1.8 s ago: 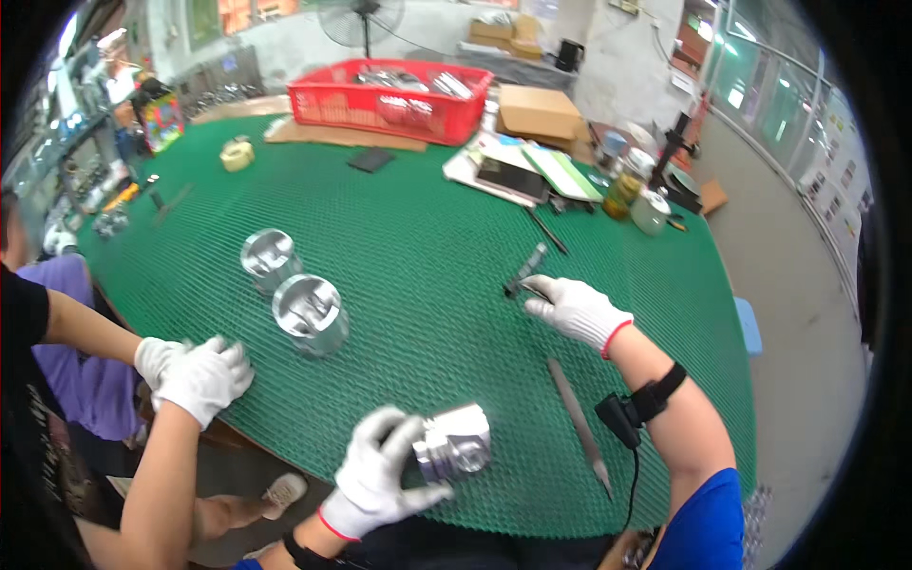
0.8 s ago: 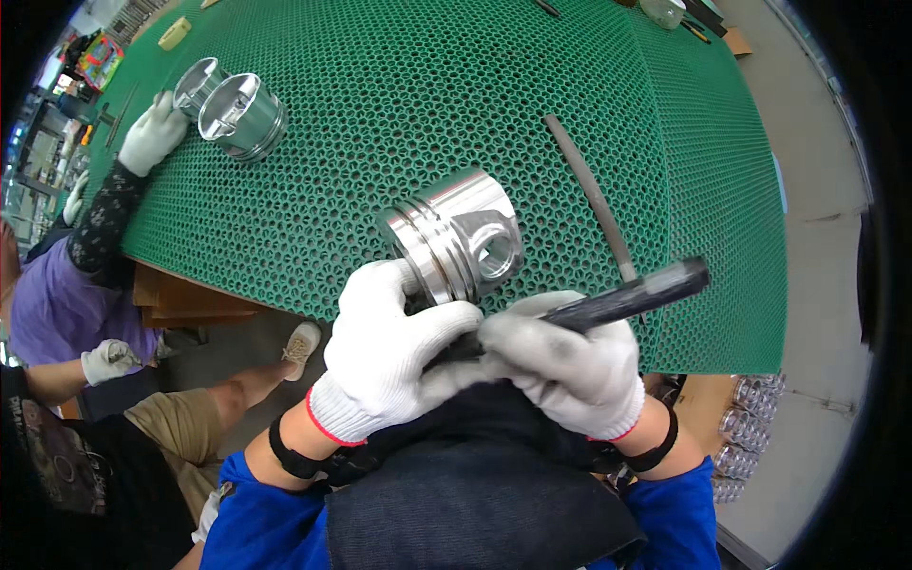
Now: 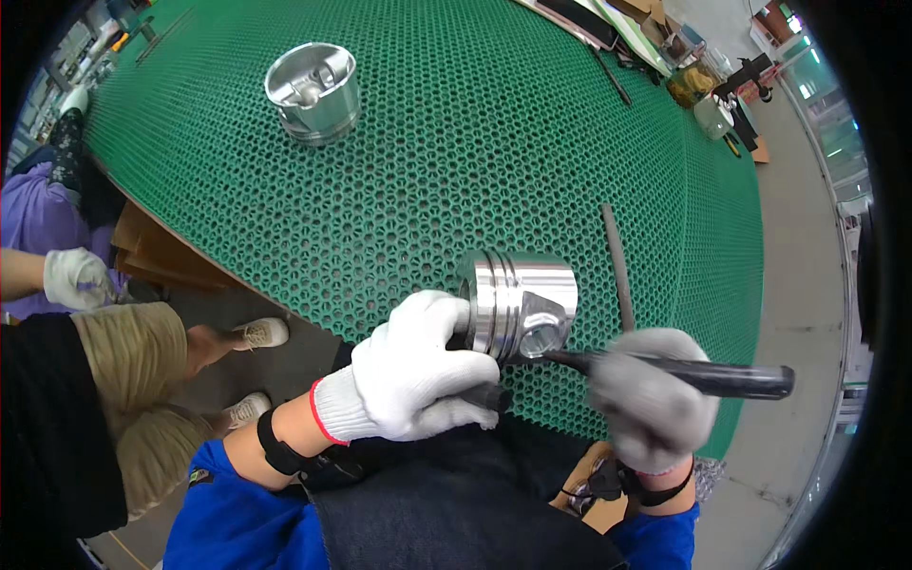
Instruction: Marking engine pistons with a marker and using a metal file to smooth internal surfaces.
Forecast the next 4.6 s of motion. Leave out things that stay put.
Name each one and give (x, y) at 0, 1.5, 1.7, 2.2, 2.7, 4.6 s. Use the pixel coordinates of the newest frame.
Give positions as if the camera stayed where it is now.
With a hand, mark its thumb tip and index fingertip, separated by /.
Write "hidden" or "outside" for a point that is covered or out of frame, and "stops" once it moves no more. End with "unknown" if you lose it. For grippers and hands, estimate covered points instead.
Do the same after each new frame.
silver engine piston: (519, 305) (547, 293) (536, 313) hidden hidden hidden
black marker pen: (677, 375) (675, 355) (699, 309) (692, 328) stops
left hand: (479, 423)/(485, 381) (524, 408)/(532, 369) (511, 346)/(515, 312) (703, 25)/outside (620, 324)/(671, 295) (646, 438)/(679, 407)
right hand: (596, 390)/(589, 364) (616, 391)/(631, 380) (681, 329)/(686, 312) (666, 397)/(687, 366) (690, 329)/(702, 294) (642, 508)/(656, 499)

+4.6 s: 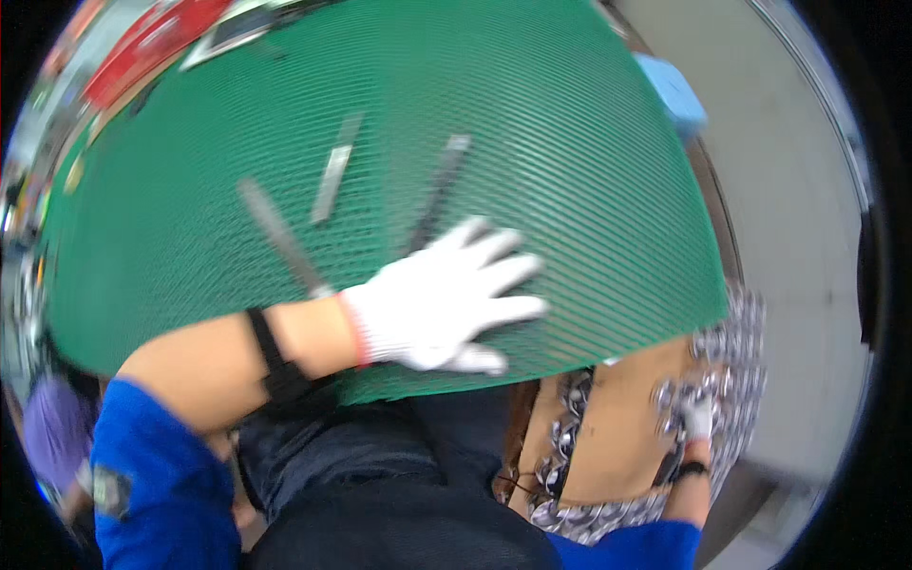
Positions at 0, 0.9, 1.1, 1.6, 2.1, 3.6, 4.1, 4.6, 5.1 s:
thin metal deburring tool: (335, 174) (335, 174) (335, 174) (335, 174) (335, 174) (394, 160) (350, 237) (307, 327) (274, 410)
silver engine piston: hidden (245, 406) (186, 309) (180, 302) (177, 350) (131, 354) (223, 398) (233, 408) (220, 396)
silver engine piston: hidden (167, 302) (139, 263) (137, 273) stops
silver engine piston: hidden hidden (181, 197) (176, 232) stops
silver engine piston: hidden (169, 223) (140, 197) (139, 222) stops
left hand: (497, 367)/(536, 300) (171, 424)/(156, 381) (178, 420)/(158, 384) (178, 365)/(169, 334) (205, 400)/(139, 341) (88, 362)/(145, 344) (244, 453)/(194, 359) (252, 467)/(209, 382) (245, 456)/(192, 356)
right hand: (677, 400)/(692, 380) (255, 373)/(202, 297) (172, 278)/(151, 252) (396, 349)/(366, 307) (423, 339)/(403, 311) (367, 152)/(380, 114) (364, 409)/(330, 378) (294, 420)/(294, 401) (282, 424)/(272, 403)

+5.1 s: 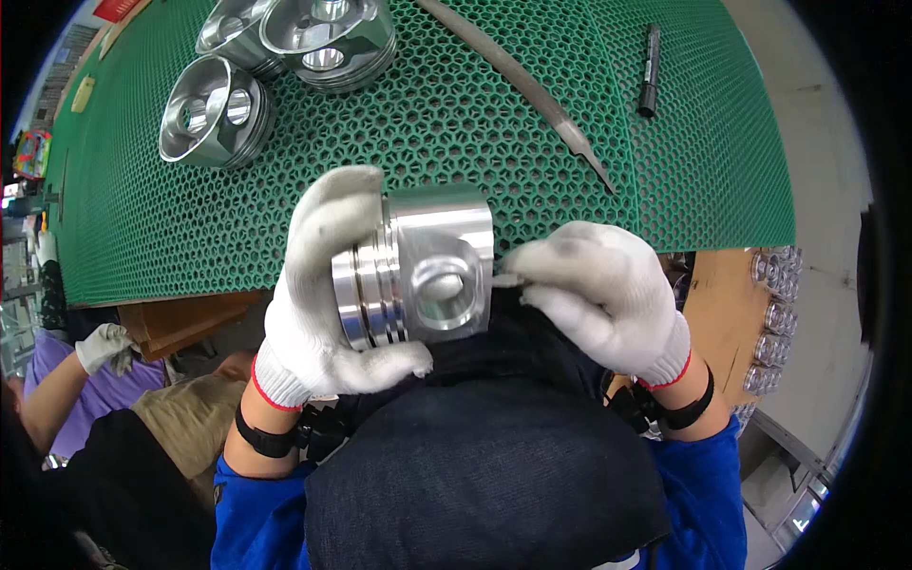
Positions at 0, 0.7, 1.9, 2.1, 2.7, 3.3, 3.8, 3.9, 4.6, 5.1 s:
long metal file: (523, 83) (523, 83) (528, 240) (590, 253) (511, 288) (426, 196) (330, 207) (286, 180) (505, 277) (572, 85)
thin metal deburring tool: (506, 281) (565, 231) (580, 340) (583, 347) (598, 377) (522, 313) (416, 229) (375, 198) hidden hidden
silver engine piston: (416, 268) (464, 266) (369, 206) (372, 209) (384, 222) (389, 206) (390, 208) (394, 220) (387, 209) (384, 222)
left hand: (432, 364)/(371, 203) (466, 361)/(453, 193) (396, 303)/(374, 252) (391, 296)/(365, 256) (407, 295)/(377, 265) (416, 294)/(392, 253) (423, 296)/(403, 242) (424, 296)/(406, 248) (412, 288)/(388, 260) (403, 302)/(380, 273)
right hand: (524, 298)/(510, 269) (582, 248)/(549, 231) (586, 318)/(585, 257) (617, 344)/(624, 278) (565, 352)/(541, 290) (580, 275)/(503, 190) (486, 226)/(375, 158) (399, 209)/(330, 162) (560, 346)/(535, 280) (599, 187)/(610, 106)

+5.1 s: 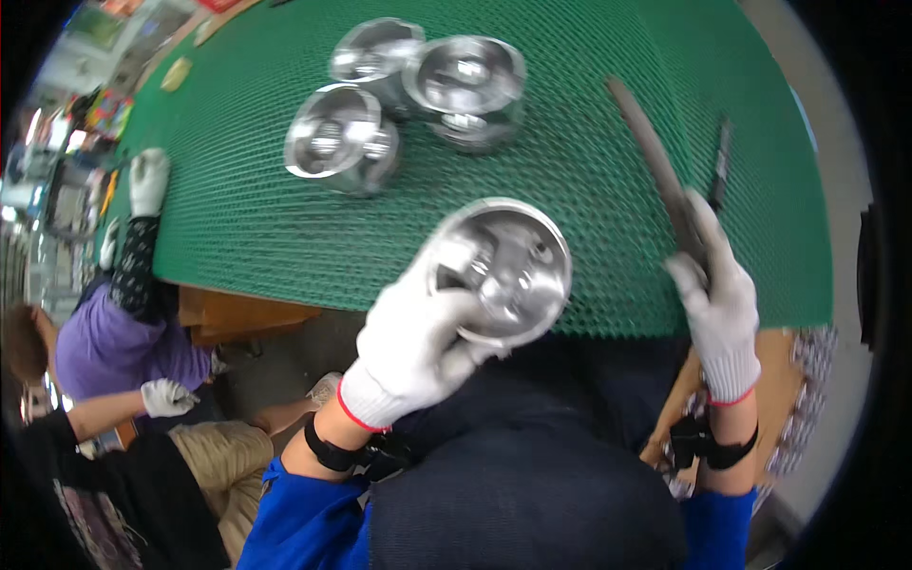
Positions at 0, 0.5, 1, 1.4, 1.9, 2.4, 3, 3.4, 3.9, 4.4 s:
black marker pen: (720, 164) (720, 164) (720, 164) (720, 164) (720, 164) (725, 135) (595, 357) (566, 371) (526, 374) (631, 338)
long metal file: (661, 174) (674, 179) (675, 173) (653, 181) (667, 190) (660, 206) stops
silver engine piston: (497, 274) (184, 194) (190, 199) (190, 199) hidden hidden hidden hidden hidden hidden
silver engine piston: (342, 140) (342, 140) (342, 140) (488, 273) (502, 284) (489, 243) (510, 245) (498, 240) stops
left hand: (493, 345)/(482, 316) (250, 208)/(221, 176) (363, 308)/(295, 238) (492, 360)/(423, 220) (513, 375)/(388, 228) (491, 337)/(431, 253) (501, 341)/(509, 324) (514, 381)/(499, 334) (511, 376)/(498, 332) (511, 374)/(488, 332)
right hand: (670, 265)/(688, 194) (700, 260)/(703, 209) (704, 257)/(707, 208) (689, 256)/(695, 209) (691, 261)/(698, 217) (733, 187)/(730, 151) (711, 533)/(740, 446) (581, 442)/(571, 359) (543, 406)/(539, 351) (699, 371)/(708, 323)

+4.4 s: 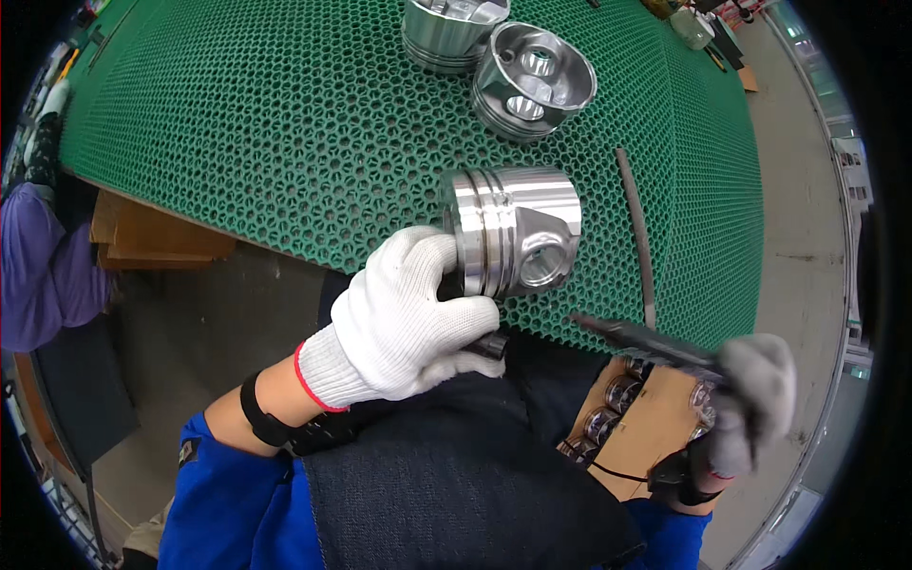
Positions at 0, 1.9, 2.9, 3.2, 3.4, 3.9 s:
black marker pen: (658, 348) (669, 205) (678, 207) stops
silver engine piston: (533, 80) (533, 80) (487, 224) (536, 293) (542, 310) (518, 345)
right hand: (685, 383)/(702, 347) (653, 279)/(672, 247) (672, 278)/(685, 248) (669, 274)/(683, 247) (669, 273)/(683, 248) (612, 364)/(587, 363)

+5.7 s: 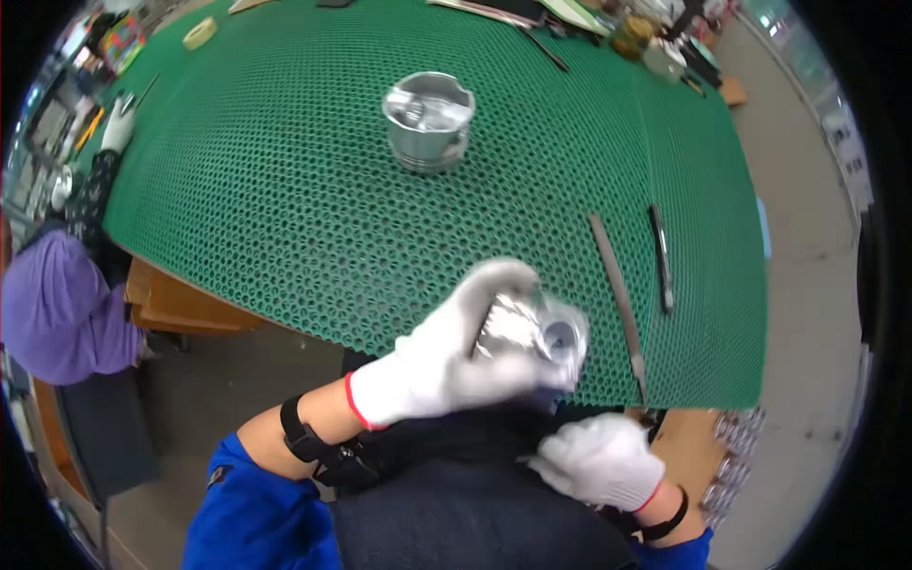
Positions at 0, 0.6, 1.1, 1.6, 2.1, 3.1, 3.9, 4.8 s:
long metal file: (621, 304) (621, 304) (621, 304) (621, 304) (621, 304) (621, 304) (621, 304) (560, 346)
thin metal deburring tool: hidden hidden (607, 372) (630, 401) (582, 399) (603, 387) (508, 473) hidden
silver engine piston: (530, 342) (203, 163) (198, 161) (198, 161) hidden hidden hidden hidden
silver engine piston: (429, 121) (430, 121) (487, 343) (538, 379) (524, 393) (561, 387) (567, 381) (466, 300)
left hand: (534, 378)/(526, 274) (183, 196)/(176, 179) (478, 454)/(438, 277) (486, 447)/(481, 302) (469, 449)/(503, 372) (505, 464)/(545, 335) (534, 438)/(544, 308) (459, 411)/(475, 362)
right hand: (544, 465)/(568, 459) (433, 167)/(442, 141) (542, 398)/(537, 351) (632, 397)/(596, 371) (587, 406)/(555, 424) (608, 389)/(570, 421) (522, 481)/(548, 469) (638, 412)/(622, 352)

